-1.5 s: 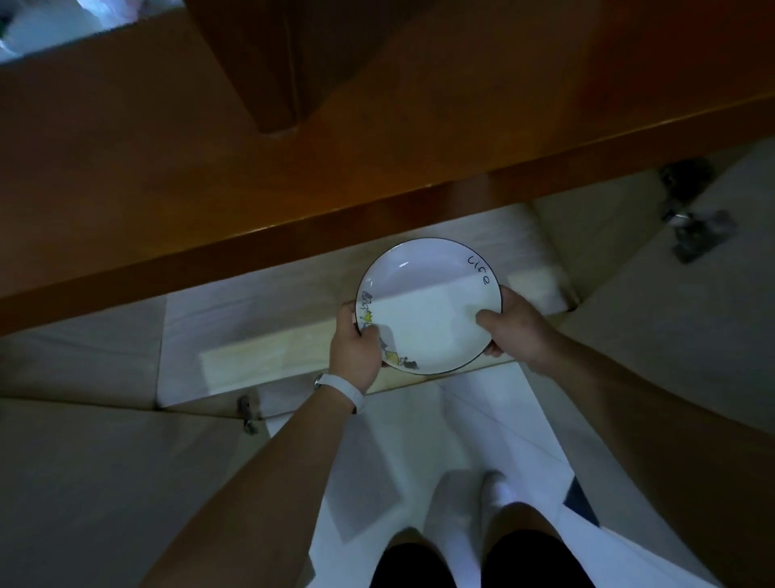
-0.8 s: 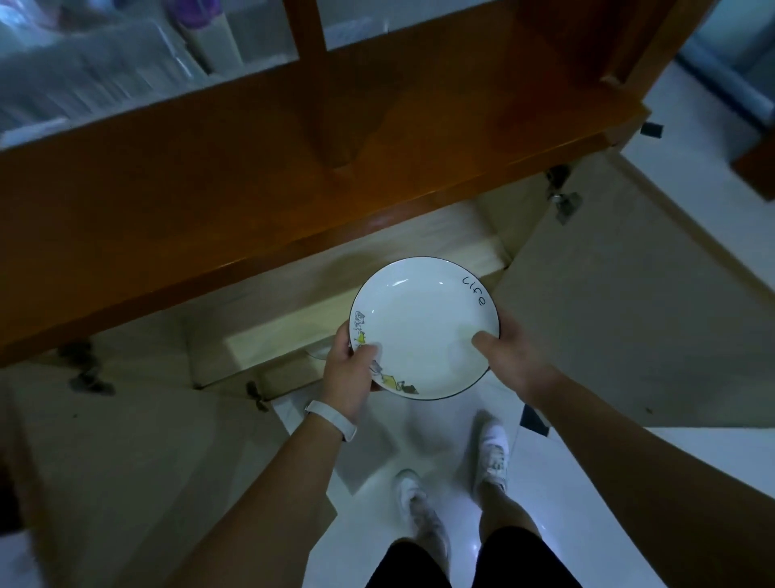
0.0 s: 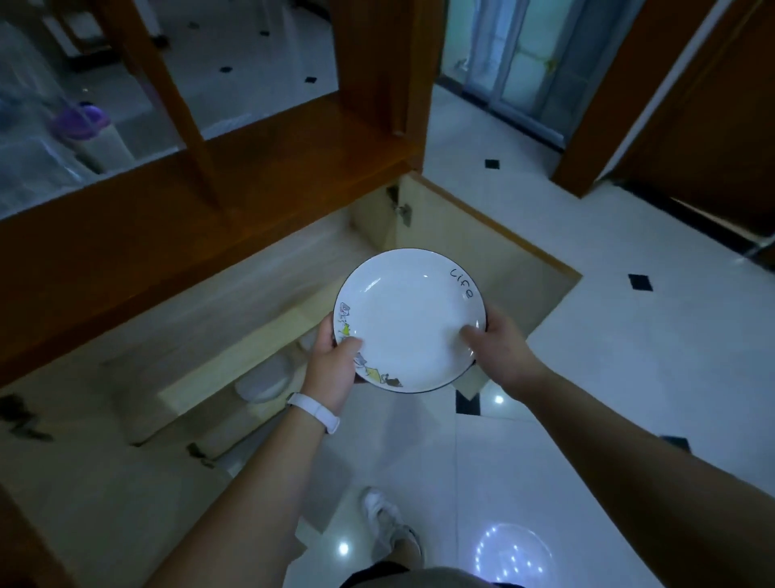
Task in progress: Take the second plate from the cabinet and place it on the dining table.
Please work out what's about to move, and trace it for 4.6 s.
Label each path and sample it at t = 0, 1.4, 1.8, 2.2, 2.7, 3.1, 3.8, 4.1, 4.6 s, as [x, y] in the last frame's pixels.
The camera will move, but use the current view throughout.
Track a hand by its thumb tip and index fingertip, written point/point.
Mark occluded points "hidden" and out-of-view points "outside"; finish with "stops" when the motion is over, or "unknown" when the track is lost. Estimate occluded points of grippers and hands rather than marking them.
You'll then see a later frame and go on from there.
white plate with cartoon rim: [409, 320] outside outside outside outside outside outside outside outside
left hand: [359, 344]/[360, 311] outside outside outside outside outside outside outside outside
right hand: [468, 332]/[448, 308] outside outside outside outside unknown

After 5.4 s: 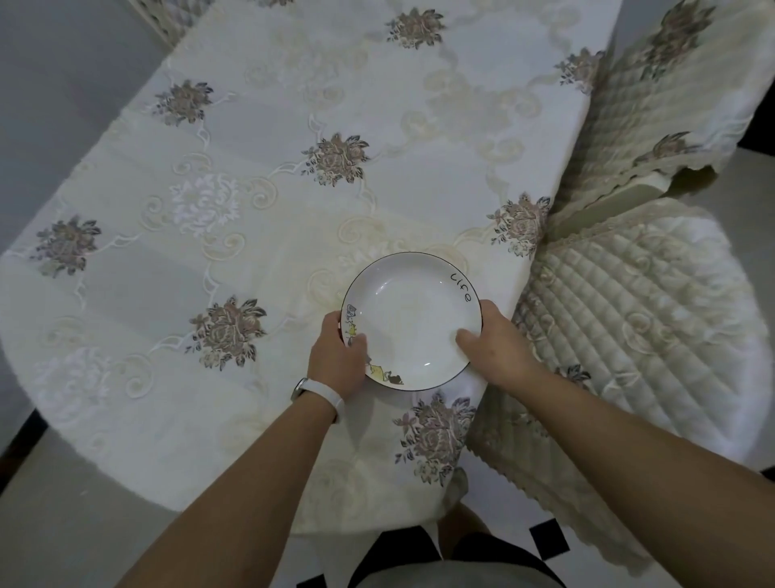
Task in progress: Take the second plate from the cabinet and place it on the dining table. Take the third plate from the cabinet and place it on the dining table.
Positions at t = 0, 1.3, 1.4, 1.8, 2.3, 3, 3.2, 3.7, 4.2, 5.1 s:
left hand: [358, 335]/[355, 320] [306, 401]/[310, 343] [319, 423]/[323, 356] [475, 559]/[488, 472] outside unknown
right hand: [461, 329]/[470, 315] [465, 393]/[480, 344] [473, 425]/[488, 370] outside/[615, 554] outside unknown

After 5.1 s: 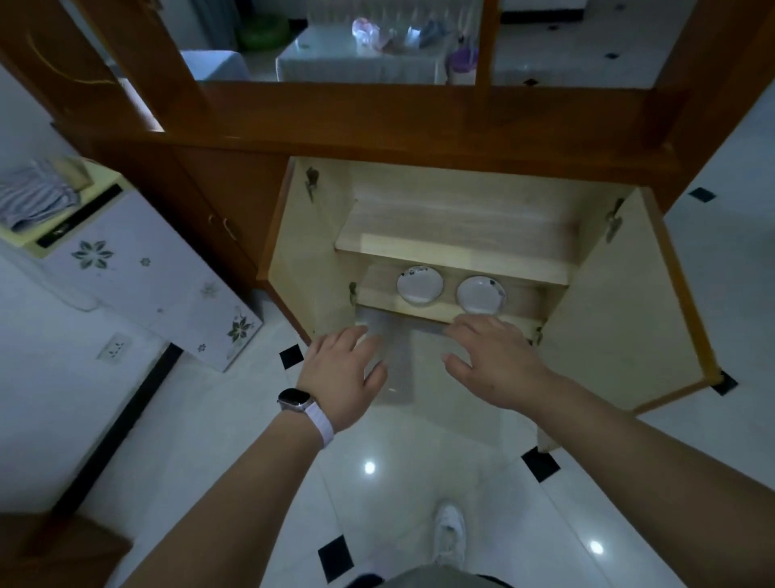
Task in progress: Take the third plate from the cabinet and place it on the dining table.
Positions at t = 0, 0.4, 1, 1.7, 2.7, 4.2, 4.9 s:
white plate with cartoon rim: [420, 285] [420, 285] [420, 285] [420, 285] [420, 285] [415, 300] [406, 290]
left hand: [380, 363]/[375, 342] [401, 295]/[394, 281] [384, 245]/[383, 243] [397, 278]/[394, 276] [406, 289]/[402, 291] [397, 305]/[397, 297] [382, 302]/[381, 290]
right hand: [445, 354]/[446, 329] [459, 292]/[461, 274] [434, 233]/[441, 228] [433, 280]/[439, 281] [442, 294]/[439, 297] [433, 305]/[432, 304] [434, 293]/[425, 288]

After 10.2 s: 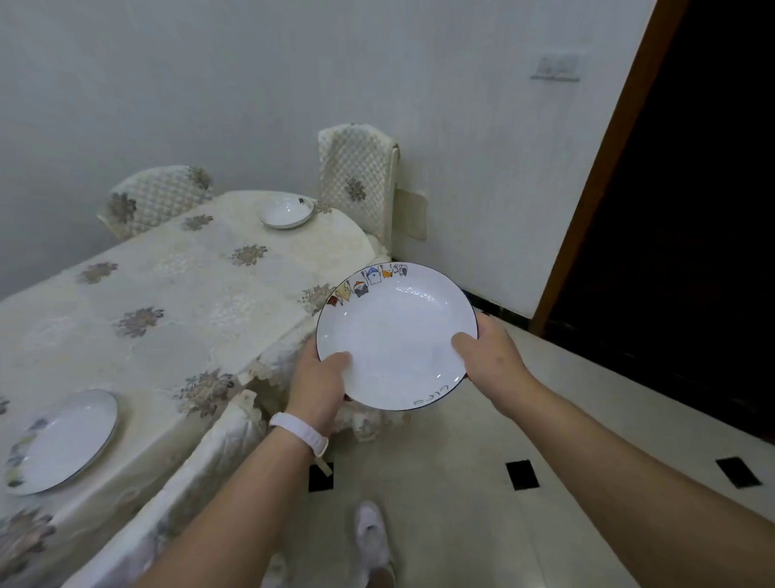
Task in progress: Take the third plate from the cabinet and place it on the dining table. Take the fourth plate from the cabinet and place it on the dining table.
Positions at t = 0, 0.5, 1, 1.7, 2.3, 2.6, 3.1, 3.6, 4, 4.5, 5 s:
white plate with cartoon rim: [397, 336] [304, 261] [263, 238] [270, 276] [275, 286] [274, 284] [274, 282] [274, 282] [274, 282] hidden hidden
left hand: [345, 355]/[343, 323] [269, 279]/[268, 262] [235, 252]/[233, 243] [248, 292]/[242, 292] [254, 302]/[248, 306] [253, 298]/[245, 303] [231, 292]/[217, 303] [183, 349]/[163, 362] [127, 520]/[101, 538] outside unknown
right hand: [459, 340]/[438, 323] [345, 260]/[334, 252] [295, 229]/[289, 227] [296, 265]/[290, 263] [300, 275]/[302, 273] [300, 271]/[302, 271] [268, 254]/[263, 254] [209, 295]/[200, 303] [156, 423]/[147, 424] outside outside

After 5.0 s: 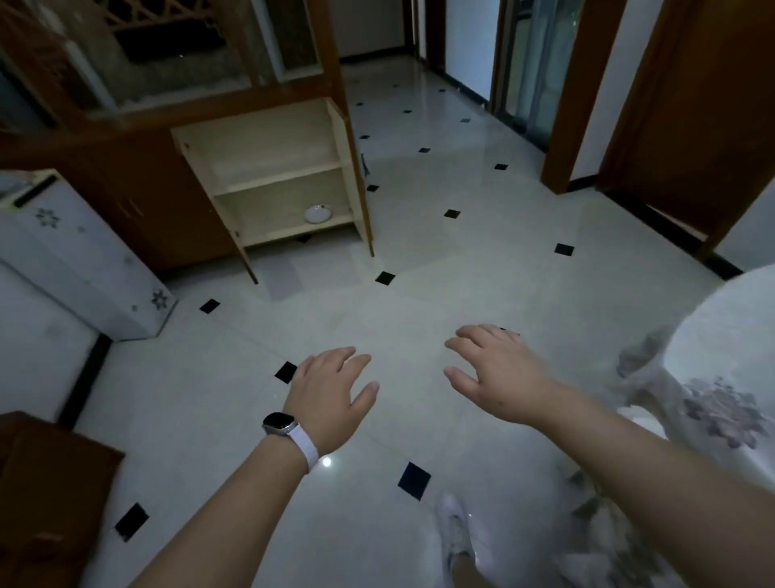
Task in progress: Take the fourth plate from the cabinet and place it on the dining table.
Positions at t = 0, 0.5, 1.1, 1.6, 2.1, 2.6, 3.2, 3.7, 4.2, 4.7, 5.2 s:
left hand: [372, 383]/[364, 362] [352, 259]/[341, 253] [296, 217]/[290, 216] [253, 177]/[251, 173] [253, 156]/[251, 153] [251, 128]/[247, 129] [238, 127]/[238, 131] [244, 132]/[246, 138] [268, 162]/[269, 169] [291, 204]/[292, 206] [301, 216]/[299, 218]
right hand: [450, 367]/[449, 347] [399, 240]/[396, 236] [335, 200]/[339, 204] [286, 164]/[294, 164] [279, 144]/[285, 148] [272, 118]/[276, 125] [259, 114]/[267, 123] [258, 121]/[267, 128] [281, 152]/[289, 159] [309, 198]/[314, 197] [323, 211]/[327, 209]

